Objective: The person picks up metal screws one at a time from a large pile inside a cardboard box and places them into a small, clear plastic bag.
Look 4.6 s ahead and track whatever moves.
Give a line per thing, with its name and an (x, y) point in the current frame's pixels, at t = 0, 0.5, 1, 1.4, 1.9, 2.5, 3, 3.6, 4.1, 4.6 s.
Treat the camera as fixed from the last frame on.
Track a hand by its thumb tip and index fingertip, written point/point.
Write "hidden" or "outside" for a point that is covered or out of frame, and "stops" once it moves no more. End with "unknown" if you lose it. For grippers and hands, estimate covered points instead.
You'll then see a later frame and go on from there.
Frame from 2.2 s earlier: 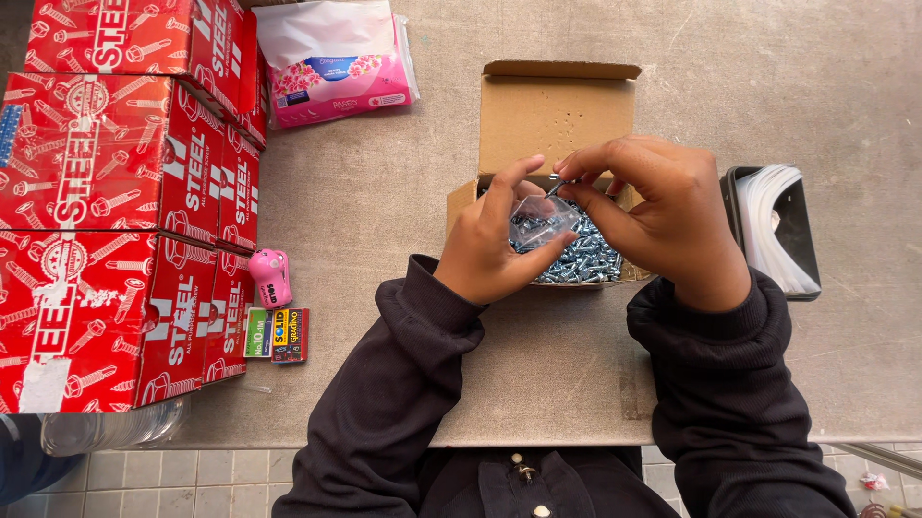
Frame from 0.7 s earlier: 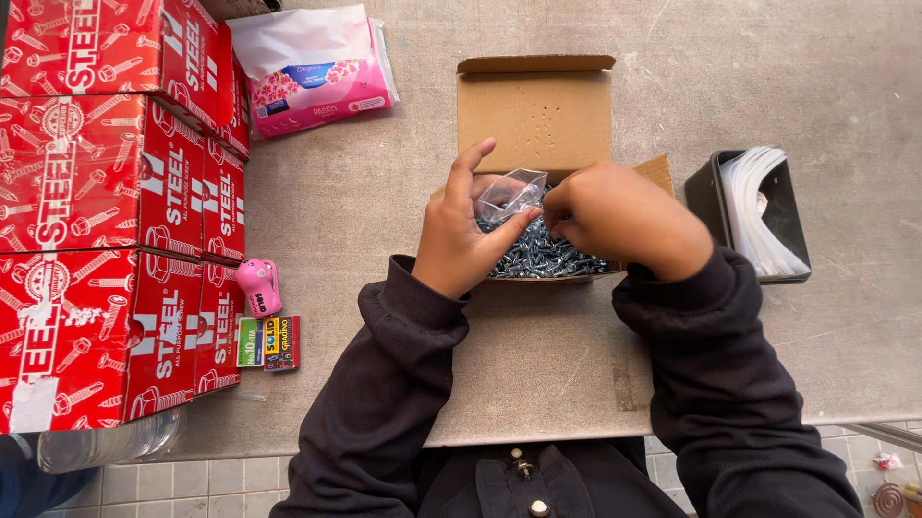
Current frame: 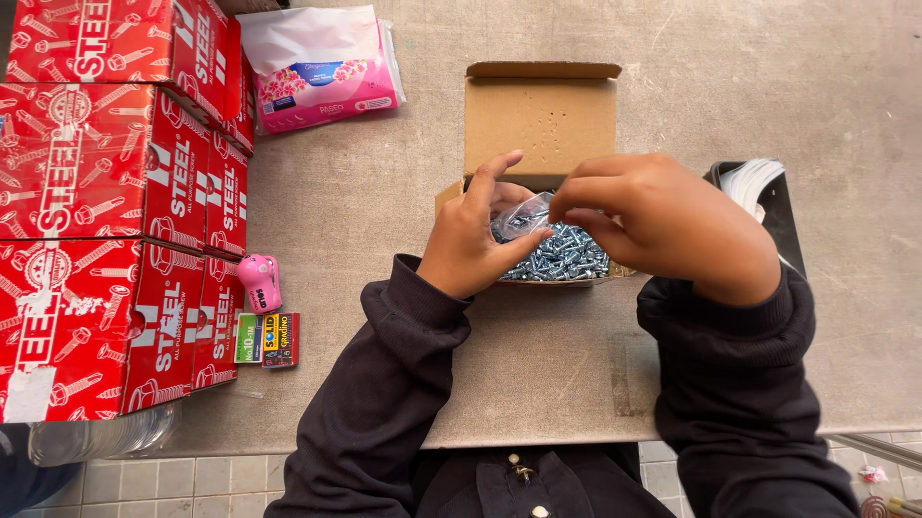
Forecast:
small clear plastic bag: (523, 217) (525, 218) (528, 193) (527, 192) (545, 208) (518, 214) (534, 219) (535, 193) (539, 196) (541, 199)
silver metal screw: hidden hidden hidden (570, 210) (574, 191) (532, 203) hidden hidden hidden hidden
silver metal screw: hidden hidden hidden hidden hidden hidden hidden hidden (589, 203) (557, 185)
left hand: (550, 237)/(519, 155) (550, 234)/(517, 152) (538, 213)/(543, 178) (523, 201)/(523, 192) (531, 217)/(543, 220) (517, 213)/(533, 212) (523, 222)/(529, 230) (513, 214)/(525, 206) (520, 218)/(534, 210) (522, 223)/(541, 218)
right hand: (571, 209)/(560, 217) (573, 190)/(541, 195) (556, 252)/(552, 228) (579, 214)/(576, 206) (582, 194)/(574, 169) (545, 203)/(544, 201) (556, 211)/(552, 216) (572, 245)/(569, 227) (596, 213)/(588, 203) (567, 200)/(564, 176)

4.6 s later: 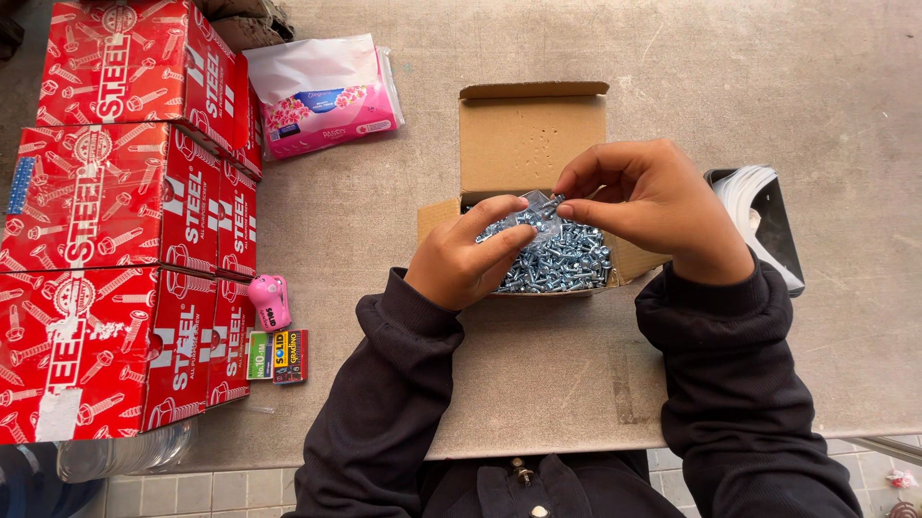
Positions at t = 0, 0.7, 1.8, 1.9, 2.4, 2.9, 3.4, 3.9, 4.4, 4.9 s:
silver metal screw: hidden hidden hidden hidden hidden hidden hidden hidden (560, 239) (536, 205)
left hand: (518, 238)/(536, 233) (514, 233)/(528, 228) stops
right hand: (560, 215)/(557, 192) (585, 220)/(577, 210) (578, 226)/(565, 210) (564, 257)/(557, 231) (576, 239)/(569, 239) (588, 204)/(583, 192) (576, 196)/(561, 190) (550, 254)/(555, 238) (571, 244)/(578, 237) (553, 218)/(546, 198)

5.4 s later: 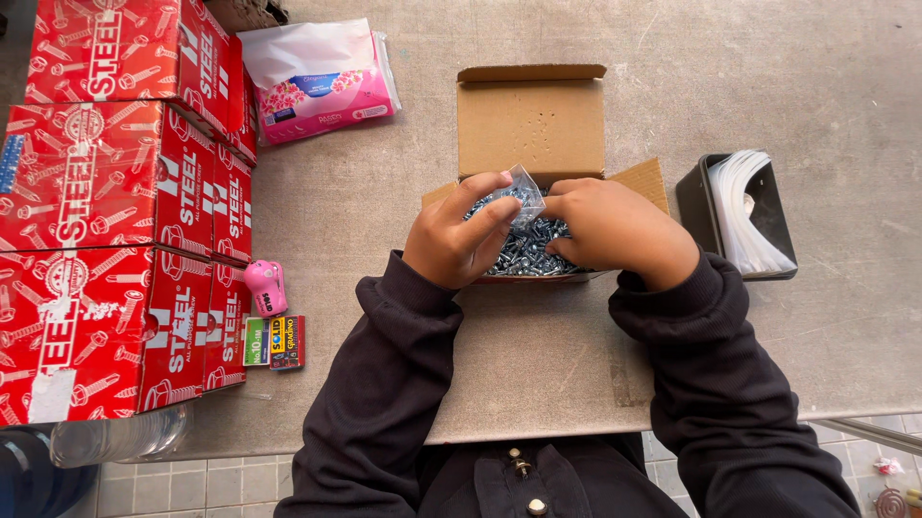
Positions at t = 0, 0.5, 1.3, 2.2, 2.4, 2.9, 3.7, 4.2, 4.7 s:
silver metal screw: hidden (562, 197) (547, 165) hidden hidden hidden hidden hidden hidden
silver metal screw: hidden hidden hidden hidden (562, 221) (550, 180) hidden hidden hidden
silver metal screw: hidden hidden hidden hidden hidden hidden hidden (558, 215) (554, 169)
right hand: (550, 248)/(549, 224) (572, 203)/(560, 187) (550, 168)/(546, 148) (560, 228)/(557, 215) (571, 222)/(555, 215) (548, 194)/(543, 163) (552, 259)/(548, 233) (569, 220)/(564, 208) (553, 187)/(546, 161)

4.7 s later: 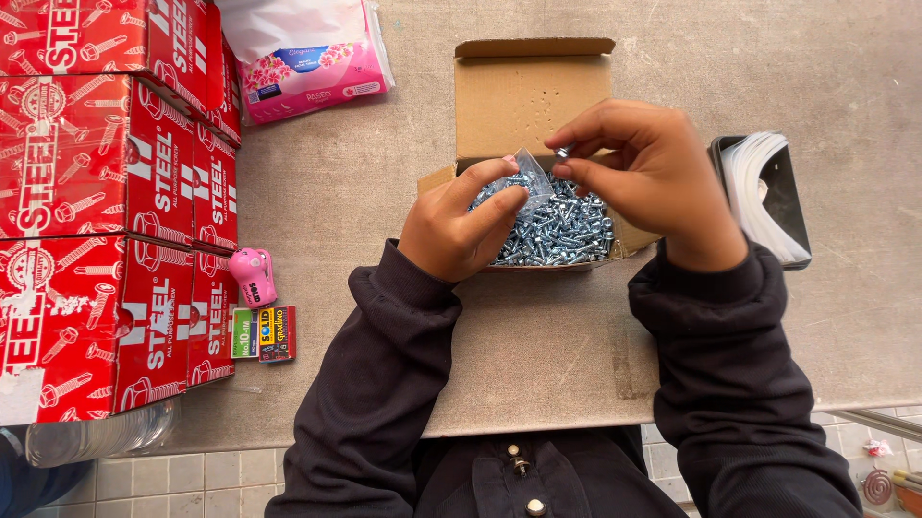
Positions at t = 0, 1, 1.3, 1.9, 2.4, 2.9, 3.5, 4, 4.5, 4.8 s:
silver metal screw: hidden hidden hidden (575, 198) (575, 204) (556, 166) hidden hidden hidden hidden
silver metal screw: hidden hidden hidden hidden hidden hidden hidden hidden (575, 173) (540, 161)
right hand: (560, 170)/(554, 142) (555, 238)/(549, 201) (562, 234)/(565, 213) (583, 209)/(563, 191) (578, 216)/(576, 203) (559, 166)/(567, 150) (562, 227)/(551, 194) (566, 225)/(576, 218) (582, 183)/(584, 175) (548, 172)/(553, 158)

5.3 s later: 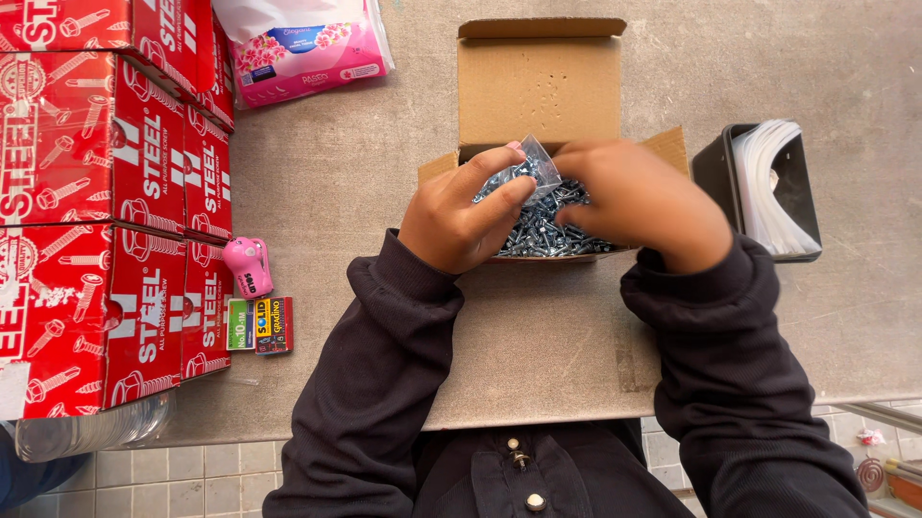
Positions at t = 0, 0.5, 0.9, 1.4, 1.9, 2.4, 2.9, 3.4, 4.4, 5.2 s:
silver metal screw: hidden (567, 189) (574, 153) (547, 158) hidden hidden hidden hidden hidden hidden
silver metal screw: hidden hidden hidden hidden hidden hidden (575, 188) (558, 147) hidden hidden
left hand: (516, 191)/(529, 185) (517, 192)/(530, 187) (518, 190)/(530, 183) (517, 189)/(531, 182) (516, 191)/(532, 183) (515, 191)/(530, 185) (515, 190)/(529, 184) (515, 190)/(529, 183) (535, 222)/(522, 128) (537, 173)/(520, 139)
right hand: (562, 213)/(555, 184) (568, 212)/(585, 198) (581, 162)/(585, 159) (552, 162)/(558, 156) (579, 177)/(559, 161) (564, 228)/(563, 209) (585, 198)/(573, 191) (555, 168)/(561, 156) (538, 164)/(534, 153) (547, 162)/(547, 115)

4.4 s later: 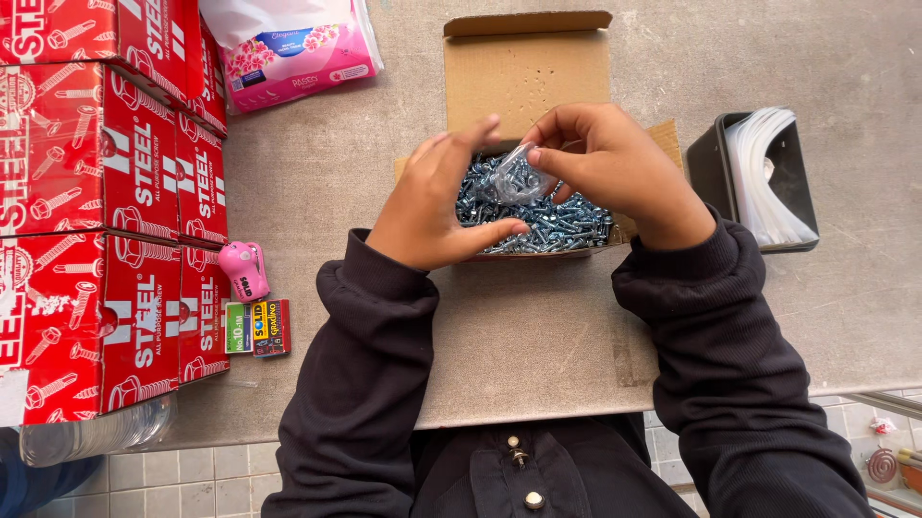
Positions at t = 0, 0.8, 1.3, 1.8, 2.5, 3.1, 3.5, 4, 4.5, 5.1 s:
small clear plastic bag: (520, 177) (535, 176) (525, 175) (529, 174) (532, 157) (518, 167) (524, 171) (520, 162) (514, 165) (512, 154)
left hand: (523, 219)/(505, 127) (523, 170)/(507, 137) (514, 178)/(514, 175) (524, 146)/(518, 159) (514, 135)/(516, 161) (491, 126)/(502, 158) (495, 130)/(503, 167) (482, 135)/(495, 150) (501, 150)/(493, 135) (483, 138)/(477, 119)
right hand: (526, 161)/(522, 150) (534, 159)/(532, 112) (546, 132)/(546, 101) (542, 123)/(534, 129) (556, 137)/(550, 118) (543, 173)/(537, 133) (538, 136)/(534, 146) (543, 129)/(544, 113) (537, 152)/(525, 143) (556, 221)/(544, 203)

